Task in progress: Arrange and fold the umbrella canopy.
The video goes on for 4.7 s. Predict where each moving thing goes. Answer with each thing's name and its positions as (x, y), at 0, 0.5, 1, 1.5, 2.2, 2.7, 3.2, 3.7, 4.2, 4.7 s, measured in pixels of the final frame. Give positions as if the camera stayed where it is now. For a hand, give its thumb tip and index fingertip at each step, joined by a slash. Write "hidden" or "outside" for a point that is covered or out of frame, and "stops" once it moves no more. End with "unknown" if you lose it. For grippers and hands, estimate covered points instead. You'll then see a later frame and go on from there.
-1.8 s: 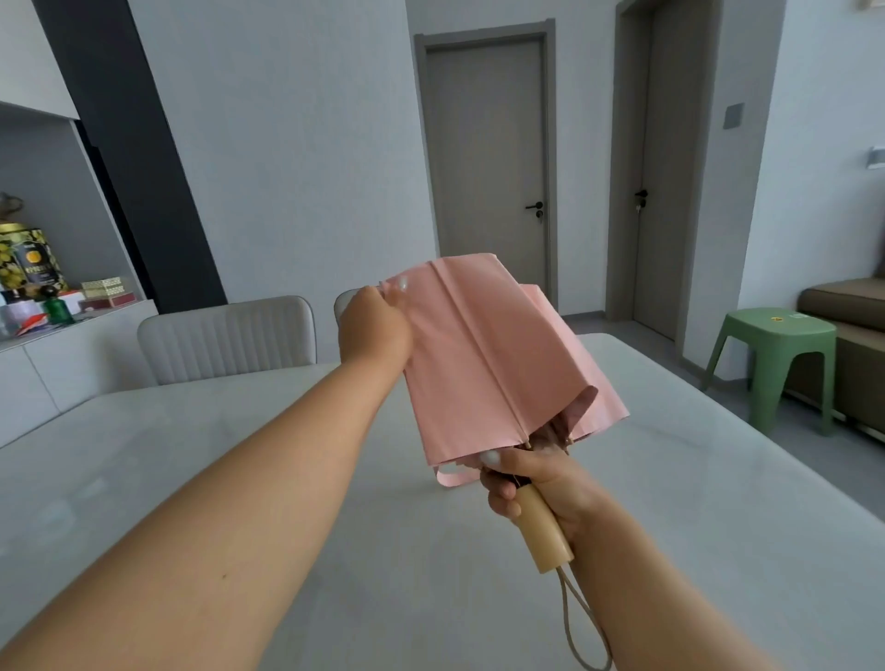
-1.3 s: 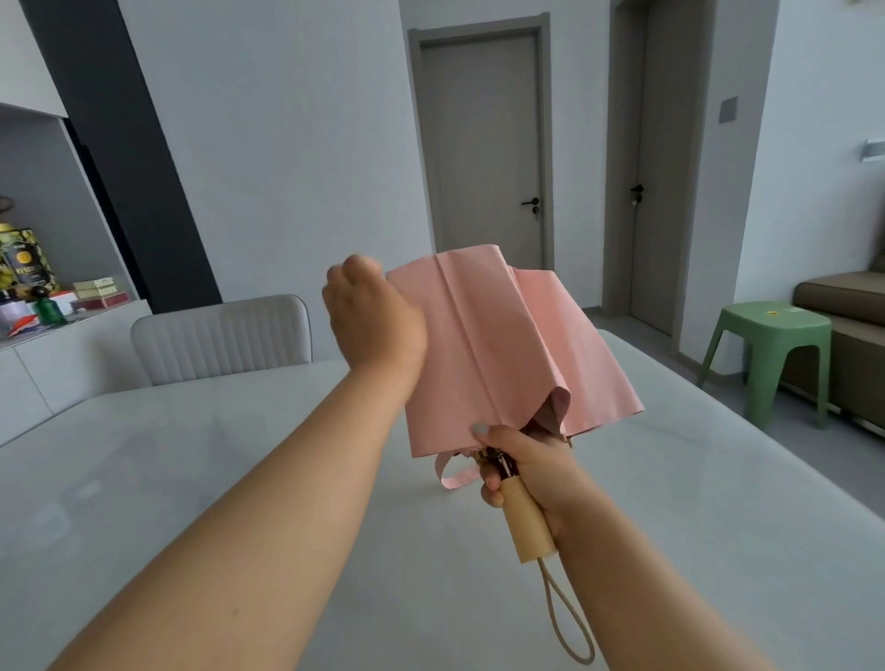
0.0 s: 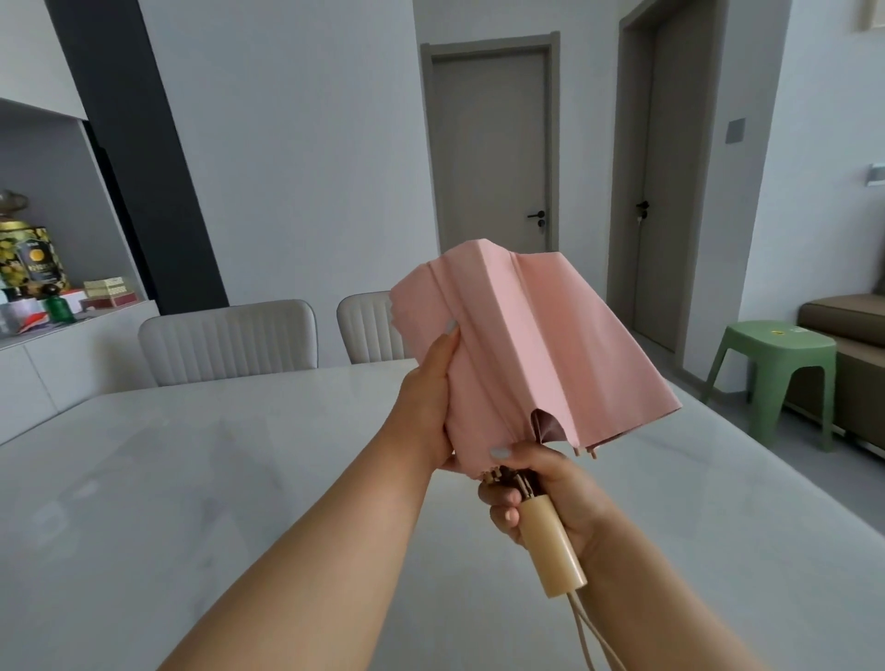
left hand: (466, 321)/(484, 358) (474, 418)/(505, 410) (476, 198)/(465, 246) (462, 246)/(462, 251) (462, 246)/(443, 258) (417, 306)/(410, 309) (414, 271)/(415, 307) (409, 283)/(409, 312) (467, 321)/(445, 287) (463, 326)/(473, 355)
right hand: (485, 471)/(475, 460) (489, 467)/(469, 460) (489, 472)/(488, 461) (493, 478)/(483, 470) (490, 471)/(483, 444) (520, 451)/(478, 445) (534, 432)/(483, 433) (513, 444)/(482, 442) (523, 443)/(483, 451) (497, 467)/(455, 457)

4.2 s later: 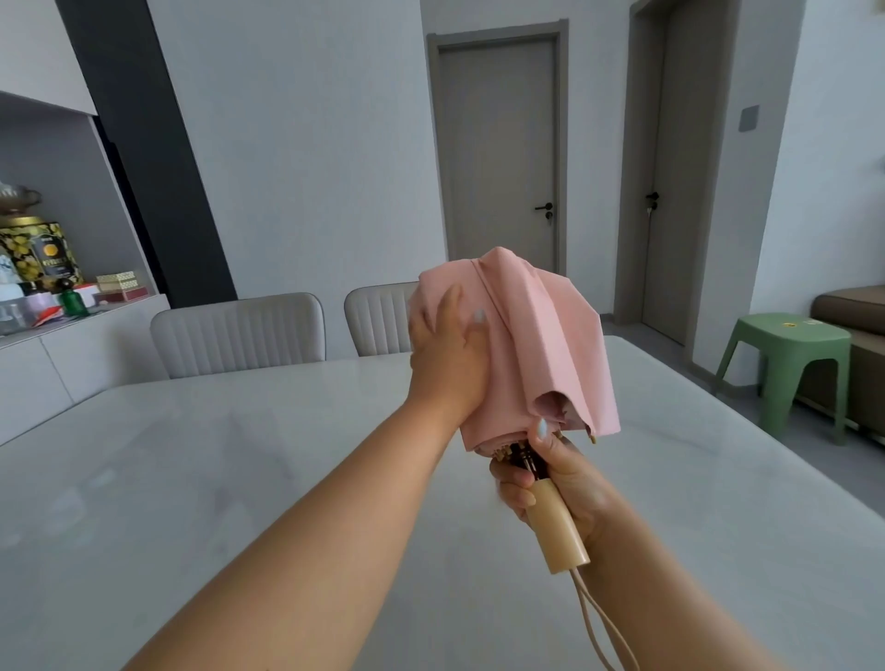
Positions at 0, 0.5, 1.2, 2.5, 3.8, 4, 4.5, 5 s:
pink folding umbrella: (514, 367) (507, 365) (498, 368) (493, 375) stops
left hand: (474, 311)/(452, 278) (471, 316)/(480, 346) (453, 323)/(463, 344) (498, 229)/(474, 263) (477, 249)/(470, 249) (470, 232)/(485, 219) (452, 241)/(466, 224) (455, 234)/(447, 261)
right hand: (530, 430)/(491, 440) (504, 453)/(462, 445) (479, 459)/(470, 451) (473, 485)/(489, 488) (479, 488)/(495, 487) (480, 488)/(494, 491) (478, 497)/(487, 499) (484, 492)/(496, 494)

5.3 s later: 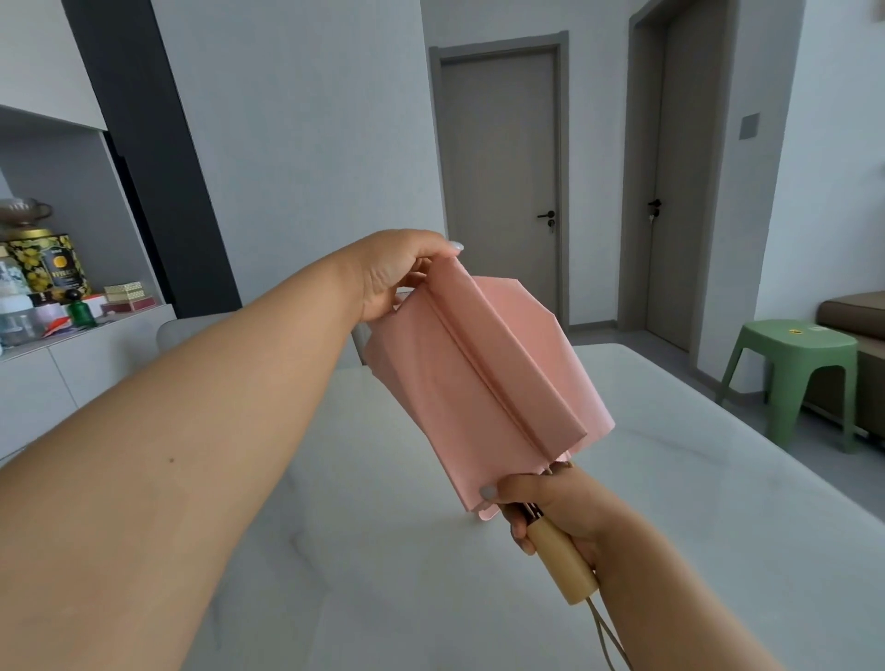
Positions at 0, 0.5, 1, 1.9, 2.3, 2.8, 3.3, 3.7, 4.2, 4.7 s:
left hand: (457, 253)/(445, 259) (442, 239)/(421, 244) (468, 270)/(453, 256) (424, 372)/(436, 336) (466, 300)/(448, 272) (408, 281)/(408, 291) (482, 335)/(430, 308) (451, 348)/(464, 363) (458, 340)/(481, 364) (488, 420)/(497, 405)
right hand: (487, 504)/(496, 506) (489, 500)/(496, 506) (485, 497)/(488, 491) (501, 429)/(496, 470) (489, 437)/(493, 460) (489, 441)/(492, 462) (486, 439)/(486, 462) (467, 451)/(466, 475) (486, 464)/(451, 453) (497, 456)/(457, 430)

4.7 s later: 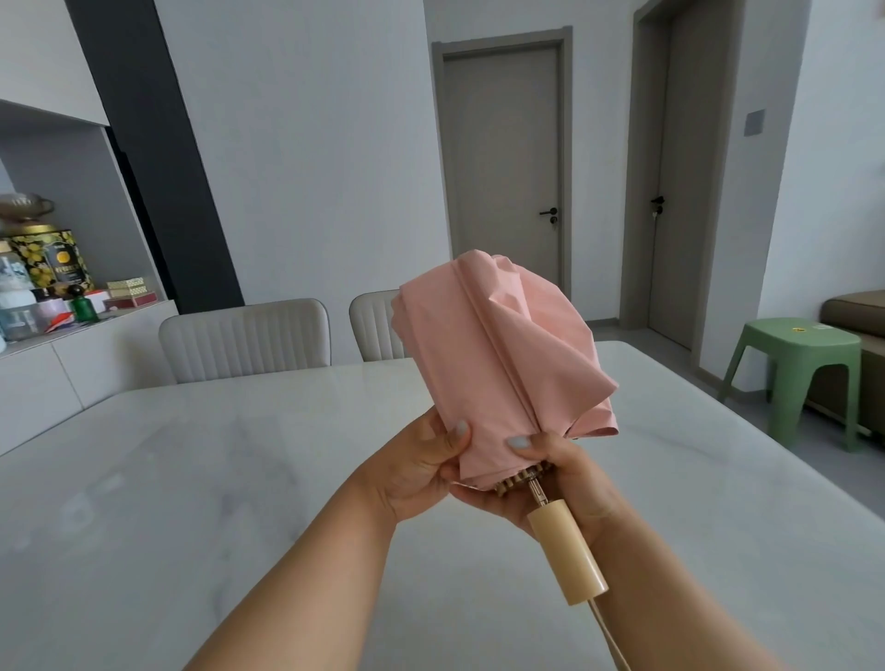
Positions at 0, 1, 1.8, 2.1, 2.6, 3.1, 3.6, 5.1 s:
pink folding umbrella: (503, 385) (508, 379) (495, 385) (495, 384) (494, 382) (521, 380) (527, 379) (497, 385)
left hand: (488, 416)/(498, 401) (451, 222)/(447, 246) (452, 261)/(446, 264) (447, 258)/(447, 248) (445, 229)/(430, 240) (483, 334)/(477, 391) (466, 424)/(470, 409) (425, 273)/(397, 276)
right hand: (497, 451)/(457, 426) (489, 461)/(488, 437) (482, 480)/(476, 453) (485, 477)/(476, 447) (484, 479)/(476, 451) (498, 440)/(492, 429) (526, 433)/(498, 423) (492, 472)/(488, 451)

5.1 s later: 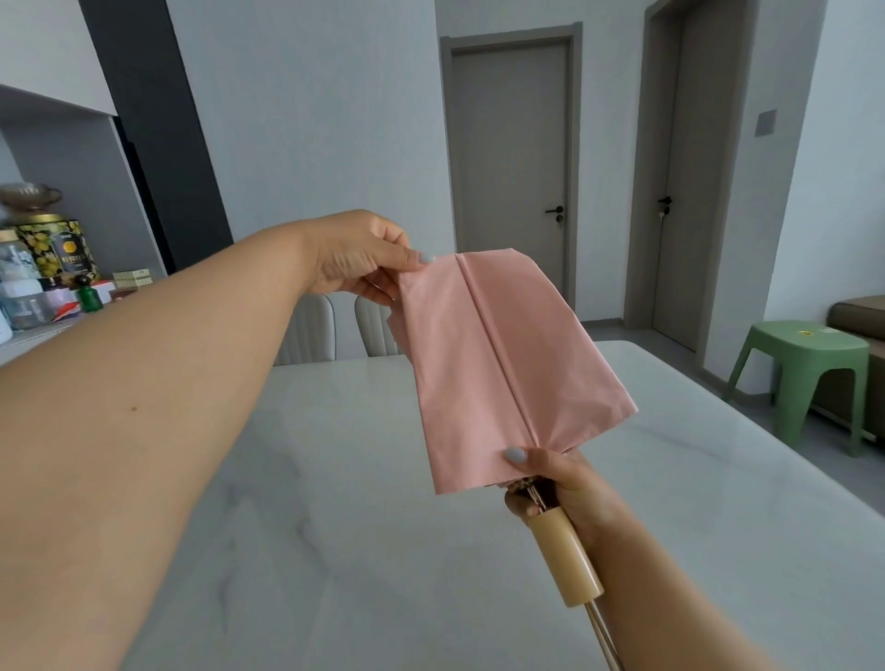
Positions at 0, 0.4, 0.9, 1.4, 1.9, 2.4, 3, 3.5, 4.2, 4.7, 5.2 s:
left hand: (437, 268)/(409, 270) (409, 268)/(408, 257) (478, 339)/(453, 306) (440, 356)/(468, 372) (469, 381)/(494, 371) (492, 446)/(488, 404) (494, 251)/(469, 278) (471, 257)/(470, 263) (471, 369)/(487, 372) (460, 423)/(458, 375) (455, 294)/(438, 296)
right hand: (503, 469)/(498, 448) (509, 460)/(504, 446) (498, 458)/(500, 439) (484, 471)/(477, 442) (498, 462)/(490, 448) (498, 462)/(490, 425) (496, 475)/(500, 449) (494, 478)/(498, 455) (489, 458)/(497, 453) (505, 436)/(500, 426) (503, 451)/(508, 435)

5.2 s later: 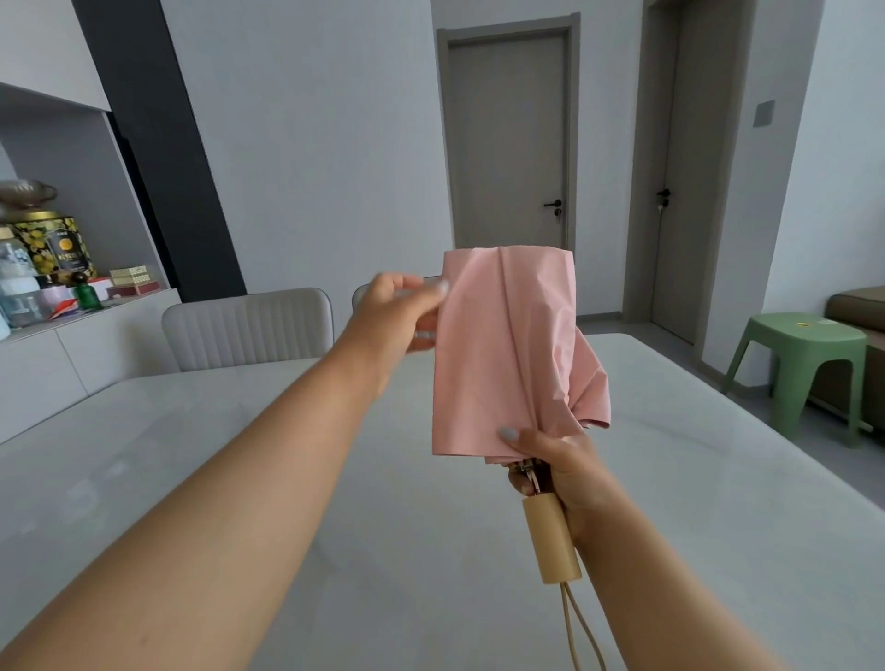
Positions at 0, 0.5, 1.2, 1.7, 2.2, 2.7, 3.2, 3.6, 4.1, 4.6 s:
pink folding umbrella: (514, 371) (510, 372) (517, 372) (491, 383) (495, 375) (511, 377) (495, 384) (488, 385) (493, 381) (500, 389)
left hand: (449, 287)/(432, 289) (462, 237)/(449, 258) (516, 291)/(486, 268) (459, 332)/(479, 345) (454, 329)/(487, 338) (448, 225)/(440, 252) (443, 263)/(423, 265) (449, 244)/(434, 264) (430, 223)/(425, 252) (442, 290)/(450, 279)
right hand: (497, 442)/(502, 427) (494, 448)/(499, 433) (498, 444)/(500, 433) (484, 455)/(479, 447) (486, 452)/(473, 440) (481, 464)/(504, 460) (475, 461)/(489, 462) (545, 392)/(488, 454) (553, 392)/(495, 453) (542, 395)/(479, 426)

